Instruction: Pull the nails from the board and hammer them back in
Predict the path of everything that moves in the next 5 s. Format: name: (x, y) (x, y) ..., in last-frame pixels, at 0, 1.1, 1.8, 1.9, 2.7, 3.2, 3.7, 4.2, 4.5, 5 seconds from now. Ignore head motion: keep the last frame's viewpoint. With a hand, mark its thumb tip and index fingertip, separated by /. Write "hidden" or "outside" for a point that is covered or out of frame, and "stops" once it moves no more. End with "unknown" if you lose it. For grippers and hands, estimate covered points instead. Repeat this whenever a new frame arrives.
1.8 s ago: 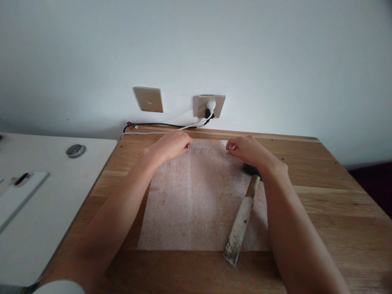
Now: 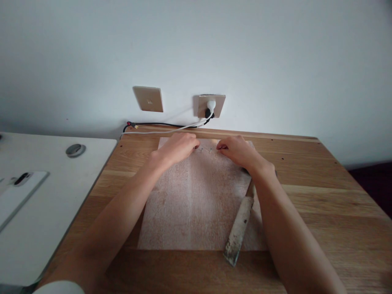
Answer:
bunch of small nails: (206, 150) (206, 150) (206, 150) (206, 150) (205, 149) (199, 145) (204, 151) (202, 142) (200, 151) hidden
left hand: (192, 147)/(193, 152) (192, 148)/(194, 153) (199, 146)/(200, 151) (198, 147)/(200, 152) (203, 150)/(203, 154) (204, 137)/(202, 139) (206, 134)/(211, 140) (208, 132)/(212, 130) (207, 137)/(203, 140) (224, 162)/(212, 170)
right hand: (223, 149)/(216, 152) (211, 151)/(208, 154) (219, 148)/(211, 150) (217, 150)/(210, 151) (211, 152)/(205, 154) (215, 154)/(209, 155) (221, 146)/(217, 147) (222, 128)/(213, 129) (231, 121)/(225, 119) (232, 120)/(226, 119)

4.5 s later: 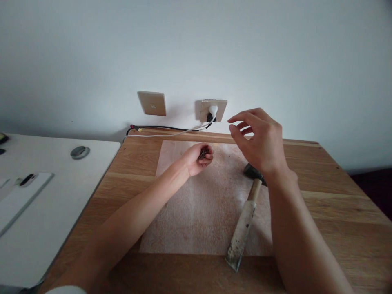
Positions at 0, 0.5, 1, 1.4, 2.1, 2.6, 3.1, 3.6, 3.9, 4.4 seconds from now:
bunch of small nails: (203, 154) hidden hidden hidden hidden (220, 177) (215, 177) stops
left hand: (209, 140)/(205, 144) (225, 165)/(214, 173) (215, 175)/(214, 179) (210, 175)/(214, 182) (210, 174)/(217, 183) (211, 174)/(218, 181) (207, 173)/(215, 178) (207, 172)/(214, 178) (209, 173)/(214, 179) (211, 171)/(214, 178)
right hand: (233, 125)/(226, 124) (234, 124)/(227, 123) (232, 127)/(225, 125) (232, 127)/(224, 125) (231, 129)/(223, 127) (230, 130)/(223, 127) (229, 130)/(222, 127) stops

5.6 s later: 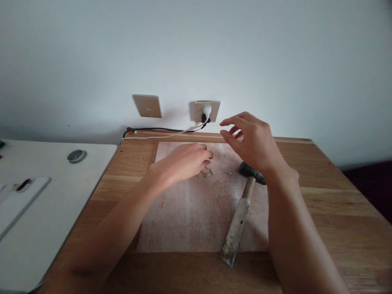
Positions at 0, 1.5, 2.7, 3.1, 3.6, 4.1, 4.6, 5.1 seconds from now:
hammer with worn white handle: (244, 203) (244, 203) (244, 203) (244, 203) (244, 203) (244, 203) (255, 212) (285, 220)
pale wooden board: (204, 192) (204, 192) (146, 199) (139, 198) (202, 201) (212, 204) (208, 203) (208, 203)
left hand: (206, 161)/(207, 164) (156, 235)/(166, 212) (74, 212)/(77, 209) (68, 211)/(73, 206) (136, 221)/(141, 208) (157, 208)/(162, 207) (219, 182)/(222, 185) (241, 180)/(241, 186)
right hand: (224, 132)/(219, 127) (236, 184)/(236, 178) (209, 221)/(213, 199) (199, 221)/(201, 201) (271, 221)/(272, 206) (269, 218)/(268, 206) (244, 213)/(241, 207) (271, 222)/(279, 210)

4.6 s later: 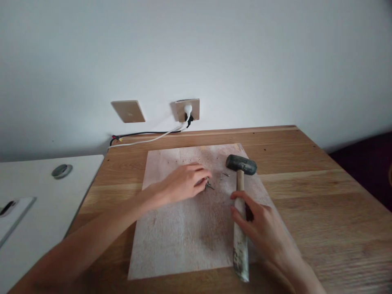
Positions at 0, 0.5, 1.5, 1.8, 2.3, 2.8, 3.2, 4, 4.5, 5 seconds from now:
hammer with worn white handle: (240, 204) (272, 203) (264, 198) (256, 196) (256, 182) (255, 184) (253, 184) (251, 184) (254, 187) (266, 198)
small steel nail: (225, 174) (226, 167) (229, 155) stops
small steel nail: hidden hidden (222, 176) (222, 176) (222, 176) (222, 176) (222, 176) (222, 176) (222, 176) (221, 168)
left hand: (206, 179)/(209, 182) (228, 174)/(229, 180) (224, 156)/(230, 156) (226, 157)/(231, 158) (226, 158)/(231, 152) (227, 158)/(231, 152) (225, 158)/(231, 152) (224, 158)/(232, 153) (226, 158)/(231, 152) (221, 180)/(223, 189)
right hand: (232, 207)/(230, 201) (257, 212)/(266, 199) (257, 206)/(254, 199) (254, 200)/(255, 208) (254, 187)/(251, 185) (251, 189)/(250, 189) (250, 190)/(248, 191) (249, 192)/(248, 190) (251, 194)/(249, 190) (257, 202)/(255, 203)

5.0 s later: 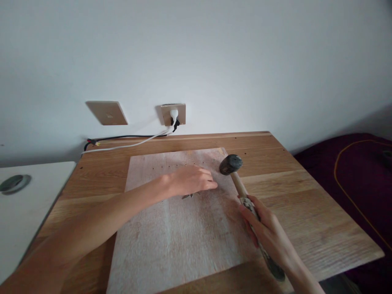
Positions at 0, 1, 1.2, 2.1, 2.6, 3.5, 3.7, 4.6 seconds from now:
hammer with worn white handle: (248, 206) (247, 205) (244, 198) (232, 195) (236, 212) (223, 192) (221, 195) (231, 203)
small steel nail: (206, 173) (204, 160) (205, 159) (203, 160) hidden hidden hidden hidden
left hand: (207, 185)/(209, 194) (202, 162)/(207, 163) (203, 162)/(208, 161) (196, 167)/(202, 160) (196, 180)/(199, 186) (193, 164)/(199, 157) (193, 165)/(199, 156) (192, 179)/(194, 184)
right hand: (240, 205)/(238, 205) (239, 203)/(236, 201) (236, 197)/(233, 194) (223, 195)/(223, 194) (227, 213)/(225, 206) (215, 195)/(215, 193) (212, 196)/(213, 195) (224, 207)/(222, 202)

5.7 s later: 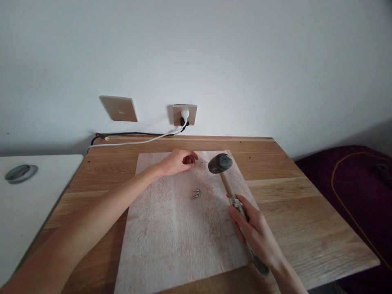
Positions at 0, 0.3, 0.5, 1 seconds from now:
hammer with worn white handle: (235, 204) (222, 195) (218, 195) (218, 197)
left hand: (192, 165)/(197, 162) (192, 166)/(194, 161) (192, 166)/(193, 159) (191, 166)/(194, 153)
right hand: (229, 206)/(226, 202) (215, 196)/(214, 197) (210, 196)/(209, 196) (210, 200)/(208, 195)

